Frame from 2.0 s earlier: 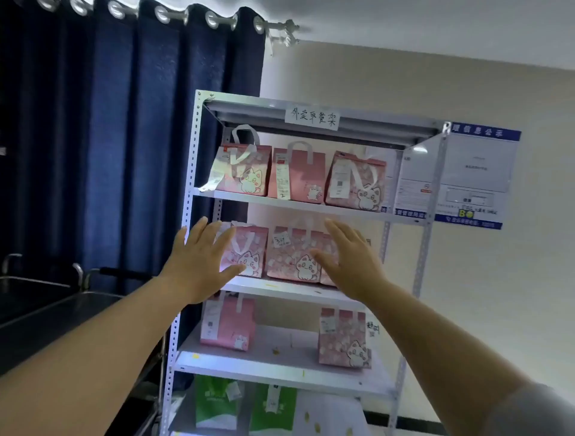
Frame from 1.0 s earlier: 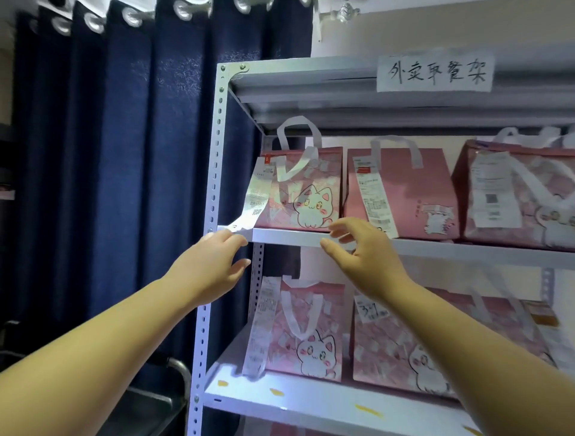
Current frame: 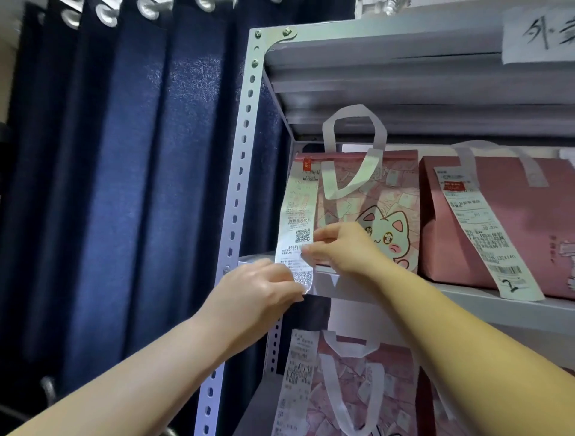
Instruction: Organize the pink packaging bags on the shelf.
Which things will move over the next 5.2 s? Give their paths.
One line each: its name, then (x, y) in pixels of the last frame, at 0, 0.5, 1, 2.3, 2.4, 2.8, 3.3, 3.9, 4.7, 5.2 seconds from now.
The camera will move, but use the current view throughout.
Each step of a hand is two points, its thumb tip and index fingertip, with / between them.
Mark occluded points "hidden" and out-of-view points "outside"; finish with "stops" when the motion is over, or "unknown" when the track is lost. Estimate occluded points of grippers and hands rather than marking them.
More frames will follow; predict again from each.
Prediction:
left hand: (299, 298)/(300, 300) (295, 269)/(294, 254) (316, 261)/(311, 251) (481, 276)/(463, 269) (486, 277)/(468, 270) (553, 281)/(521, 273) outside outside outside outside
right hand: (299, 248)/(308, 243) (312, 257)/(313, 246) (354, 252)/(354, 252) (512, 273)/(514, 251) (508, 269)/(511, 251) outside outside outside outside outside

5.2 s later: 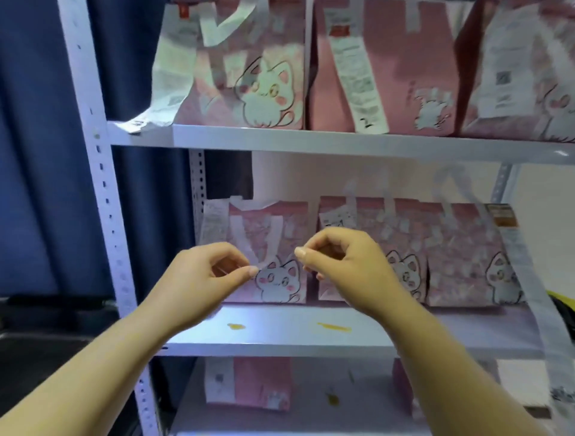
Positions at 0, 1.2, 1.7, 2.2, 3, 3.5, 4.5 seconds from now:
left hand: (259, 269)/(251, 273) (206, 283)/(205, 284) (207, 284)/(201, 279) (272, 284)/(268, 281) (330, 249)/(328, 232) (330, 249)/(327, 235) (484, 276)/(482, 272)
right hand: (298, 250)/(303, 259) (264, 274)/(266, 270) (272, 281)/(278, 278) (330, 294)/(333, 291) (391, 267)/(391, 262) (393, 268)/(392, 263) (540, 272)/(547, 263)

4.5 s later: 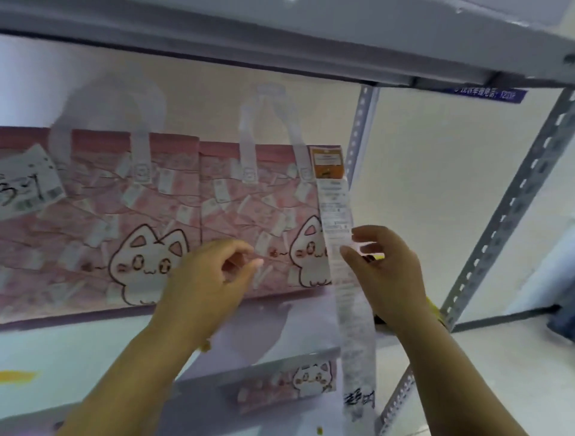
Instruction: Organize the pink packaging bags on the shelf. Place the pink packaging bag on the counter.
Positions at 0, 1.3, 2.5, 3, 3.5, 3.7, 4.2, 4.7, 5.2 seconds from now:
pink cat-print bag with long receipt and orange sticker: (268, 220) (268, 220) (276, 223) (295, 222) (337, 235) (357, 292) outside hidden outside
left hand: (259, 261)/(258, 254) (389, 383)/(385, 386) (237, 229)/(205, 198) (236, 231)/(219, 213) (249, 236)/(262, 232) (254, 287)/(261, 273) outside outside outside
right hand: (342, 246)/(351, 232) (420, 372)/(416, 321) (337, 216)/(344, 211) (362, 216)/(369, 228) (423, 237)/(420, 249) (475, 289)/(470, 298) outside unknown

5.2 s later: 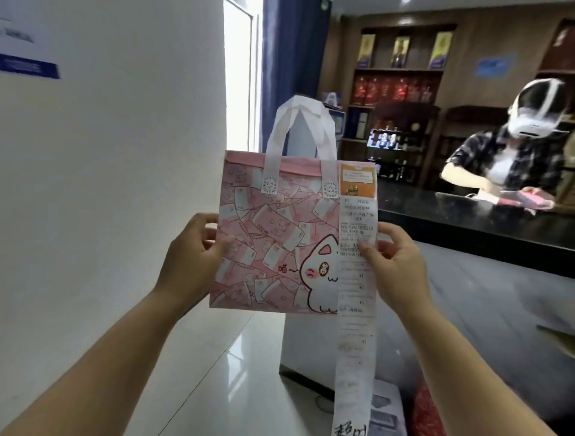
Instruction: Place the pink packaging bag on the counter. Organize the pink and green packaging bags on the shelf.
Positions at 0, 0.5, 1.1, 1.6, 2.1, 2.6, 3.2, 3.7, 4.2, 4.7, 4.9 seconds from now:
pink cat-print bag with long receipt and orange sticker: (292, 236) (323, 179) (337, 158) (335, 159) (337, 158) (337, 158) (337, 158) hidden hidden hidden hidden
left hand: (233, 230)/(225, 218) (287, 176)/(285, 170) (308, 159)/(308, 152) (309, 165)/(304, 158) (296, 173)/(292, 169) (264, 206)/(261, 204) (142, 349)/(136, 346) unknown
right hand: (358, 240)/(363, 229) (362, 184)/(366, 178) (362, 171)/(366, 157) (357, 172)/(366, 161) (356, 173)/(362, 169) (319, 206)/(321, 204) (225, 305)/(228, 301) unknown

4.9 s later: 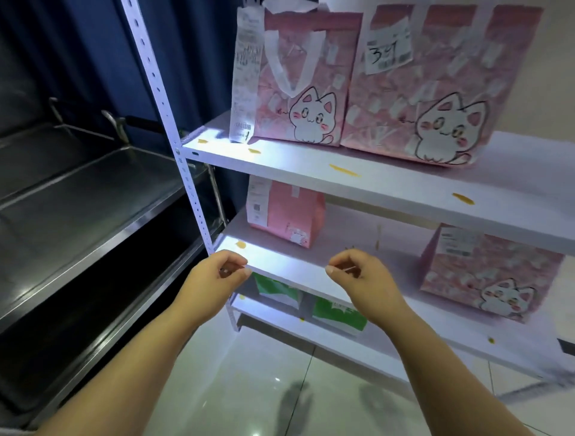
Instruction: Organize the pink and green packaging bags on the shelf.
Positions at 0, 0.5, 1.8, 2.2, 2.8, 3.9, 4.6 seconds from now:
left hand: (249, 269)/(248, 266) (241, 234)/(241, 230) (259, 224)/(251, 201) (276, 222)/(274, 206) (384, 274)/(382, 268) (437, 274)/(443, 250) (363, 301)/(361, 292)
right hand: (325, 266)/(328, 269) (284, 239)/(283, 239) (297, 234)/(311, 215) (307, 231)/(306, 228) (416, 283)/(418, 281) (458, 284)/(490, 270) (385, 298)/(389, 289)

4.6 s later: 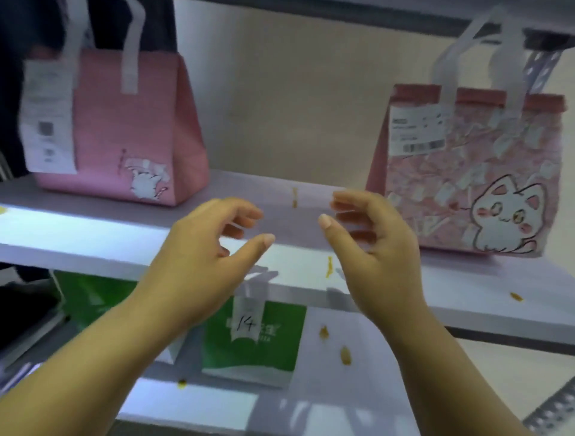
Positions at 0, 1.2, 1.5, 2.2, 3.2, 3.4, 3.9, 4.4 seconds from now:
left hand: (274, 236)/(268, 220) (94, 357)/(96, 346) (117, 344)/(120, 317) (128, 356)/(133, 331) (234, 324)/(233, 332) (234, 325)/(235, 333) (216, 367)/(213, 369) (184, 393)/(179, 394)
right hand: (325, 216)/(330, 196) (158, 333)/(158, 330) (154, 304)/(158, 299) (175, 325)/(163, 324) (266, 331)/(265, 333) (268, 332)/(266, 334) (263, 361)/(261, 360) (222, 394)/(220, 399)

